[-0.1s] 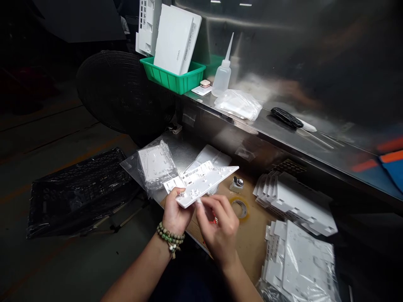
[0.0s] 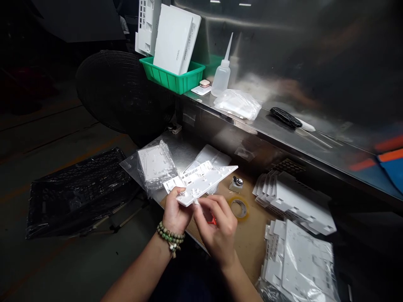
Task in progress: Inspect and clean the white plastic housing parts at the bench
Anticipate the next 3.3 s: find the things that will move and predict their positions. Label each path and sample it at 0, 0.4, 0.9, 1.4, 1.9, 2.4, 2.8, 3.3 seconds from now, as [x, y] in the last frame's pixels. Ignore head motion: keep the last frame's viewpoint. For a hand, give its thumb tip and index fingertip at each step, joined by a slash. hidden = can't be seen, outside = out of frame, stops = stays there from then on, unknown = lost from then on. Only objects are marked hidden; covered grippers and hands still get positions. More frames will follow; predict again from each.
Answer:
white plastic housing panel: [203, 182] [205, 184] [204, 187] [204, 184] [206, 186] [199, 194] [192, 201] [196, 221]
small white cleaning wipe: [196, 202] [202, 199] [213, 195] [188, 218] [220, 214] [257, 209] [267, 206] [254, 187]
right hand: [201, 204]/[199, 202] [204, 204]/[201, 201] [216, 200]/[214, 197] [197, 224]/[192, 217] [227, 221]/[224, 215] [256, 216]/[253, 210] [271, 212]/[269, 206] [263, 191]/[260, 187]

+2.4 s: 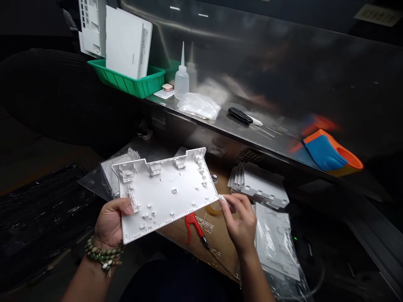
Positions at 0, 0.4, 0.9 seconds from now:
white plastic housing panel: [168, 196] [162, 204] [168, 223]
small white cleaning wipe: [221, 198] [229, 193] [216, 178]
right hand: [221, 204]/[218, 199] [232, 197]/[230, 193] [223, 181]/[220, 178]

